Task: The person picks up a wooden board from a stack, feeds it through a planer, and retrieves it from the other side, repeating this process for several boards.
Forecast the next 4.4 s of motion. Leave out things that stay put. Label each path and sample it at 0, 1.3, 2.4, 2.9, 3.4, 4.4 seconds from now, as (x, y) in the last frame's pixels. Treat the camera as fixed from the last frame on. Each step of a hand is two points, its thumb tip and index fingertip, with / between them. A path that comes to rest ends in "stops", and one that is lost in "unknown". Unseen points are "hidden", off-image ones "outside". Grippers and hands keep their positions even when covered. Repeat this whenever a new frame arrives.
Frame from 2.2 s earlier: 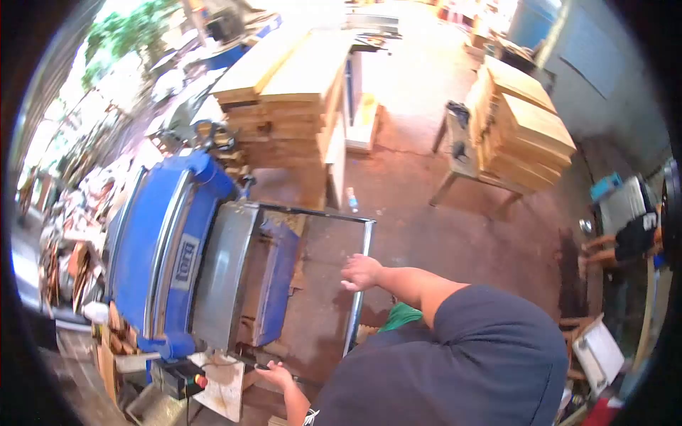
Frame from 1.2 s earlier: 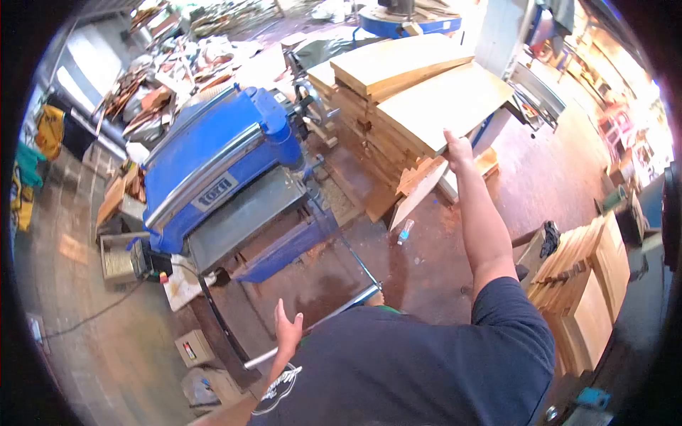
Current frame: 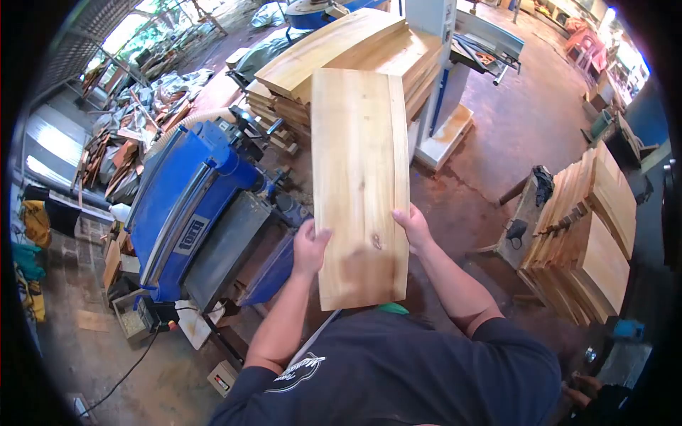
pale wooden board with a dark knot: (361, 186) (201, 292) (237, 302) (238, 290) (234, 282) (222, 268)
left hand: (326, 226)/(325, 219) (203, 321)/(209, 301) (256, 341)/(261, 338) (255, 329)/(262, 329) (247, 317)/(252, 318) (253, 288)/(234, 281)
right hand: (394, 211)/(390, 201) (309, 311)/(299, 287) (274, 309)/(279, 312) (272, 295)/(279, 297) (260, 283)/(265, 287) (333, 287)/(328, 279)

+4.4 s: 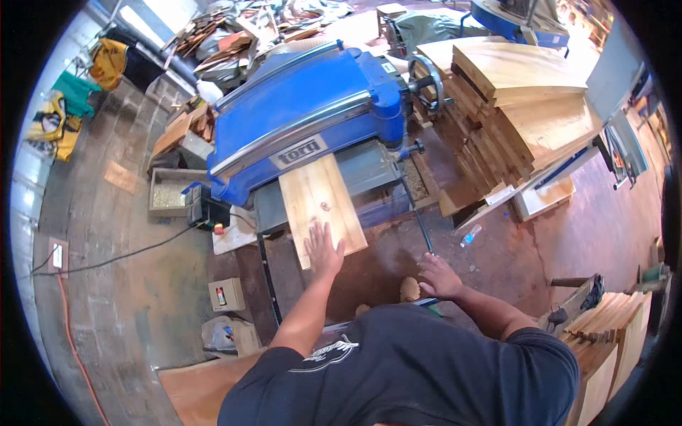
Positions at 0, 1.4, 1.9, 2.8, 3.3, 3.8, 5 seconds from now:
pale wooden board with a dark knot: (319, 204) (318, 187) (315, 177) (315, 177) (315, 177) hidden hidden
left hand: (343, 242)/(326, 224) (355, 236)/(348, 208) (379, 282)/(376, 270) (354, 325)/(350, 318) stops

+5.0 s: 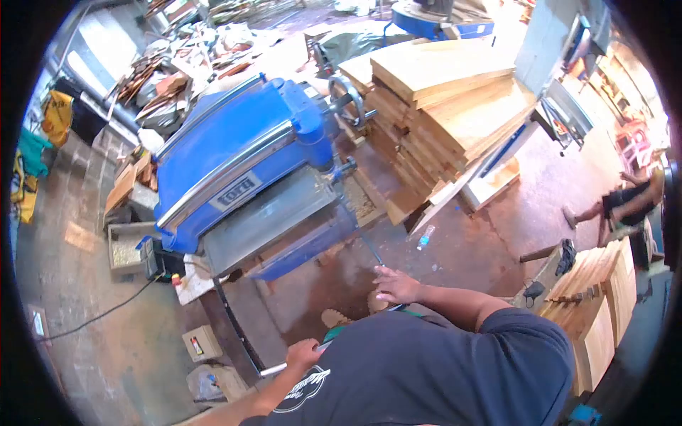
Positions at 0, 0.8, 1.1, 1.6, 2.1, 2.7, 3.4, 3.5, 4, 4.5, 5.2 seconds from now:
wooden board with a pinkish streak: (442, 66) (442, 66) (442, 66) (446, 60) (465, 99) (454, 206) (293, 221) (240, 260) (241, 325) (226, 274) (291, 283)
left hand: (325, 349)/(317, 346) (318, 347)/(317, 343) (318, 347)/(317, 344) (321, 347)/(318, 343) (319, 245)/(321, 240) (419, 224)/(414, 217) (273, 224)/(291, 217) (256, 224)/(274, 221) (225, 247)/(235, 240) (194, 287)/(207, 264) (289, 313)/(296, 311)
right hand: (380, 297)/(379, 292) (369, 200)/(369, 192) (391, 107)/(395, 92) (400, 79)/(406, 69) (459, 171)/(451, 148) (476, 251)/(474, 239) (374, 295)/(372, 260) (354, 320)/(339, 284) (327, 339)/(291, 338) (349, 322)/(333, 294) (330, 289)/(331, 296)

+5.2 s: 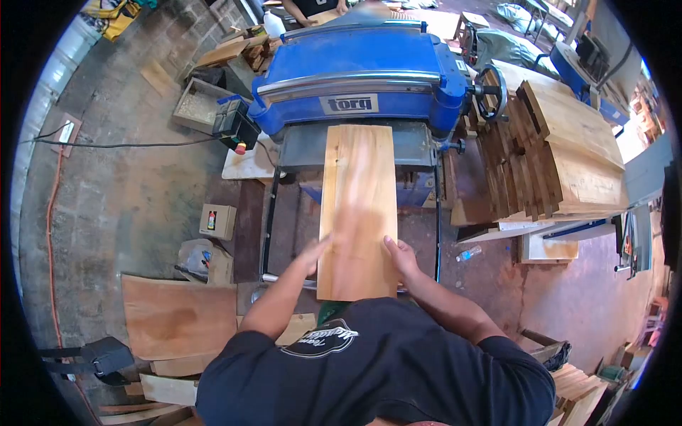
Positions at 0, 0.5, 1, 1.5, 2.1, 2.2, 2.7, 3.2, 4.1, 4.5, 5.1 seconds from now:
wooden board with a pinkish streak: (359, 211) (356, 195) (356, 188) (351, 176) (360, 170) (359, 168) (359, 160) (358, 150) (362, 142) (350, 132) (350, 132)
left hand: (333, 237)/(338, 239) (331, 255)/(331, 262) (339, 246)/(340, 255) (336, 227)/(340, 233) (345, 212)/(346, 217) (341, 207)/(343, 214) (341, 194)/(335, 198) (365, 191)/(364, 181) (362, 178)/(364, 163) (338, 212)/(347, 193) (272, 245)/(268, 234)
right hand: (386, 238)/(382, 245) (383, 253)/(381, 258) (383, 241)/(378, 250) (383, 221)/(378, 229) (391, 203)/(386, 214) (391, 200)/(387, 211) (392, 206)/(399, 211) (433, 269)/(439, 273) (433, 270)/(438, 274) (436, 267)/(438, 275) (440, 265)/(441, 272)

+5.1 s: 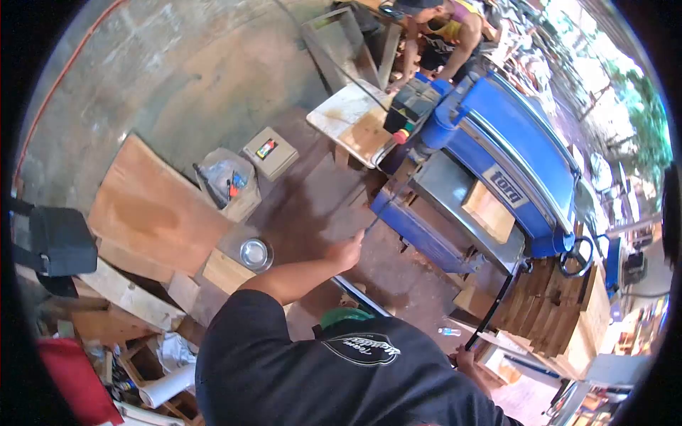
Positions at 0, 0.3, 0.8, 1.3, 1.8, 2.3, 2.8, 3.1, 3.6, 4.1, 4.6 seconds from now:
wooden board with a dark grain streak: (599, 298) (599, 298) (599, 298) (599, 298) (599, 298) (599, 298) (599, 316) (598, 314) (554, 365) (507, 360) (462, 323)
left hand: (357, 246)/(359, 232) (359, 245)/(361, 231) (360, 245)/(361, 230) (361, 248)/(362, 232) (360, 248)/(359, 234) (360, 247)/(360, 234) (402, 316)/(408, 294) (393, 336)/(396, 316) (535, 319)/(524, 329) (499, 362)/(505, 353) (443, 330)/(443, 317)
right hand: (461, 344)/(458, 349) (461, 346)/(459, 349) (461, 346)/(457, 350) (459, 346)/(458, 352) (454, 348)/(454, 352) (501, 338)/(514, 338) (587, 304)/(592, 302) (587, 303)/(592, 303) (507, 401)/(525, 388) (483, 401)/(487, 394) (471, 349)/(467, 344)

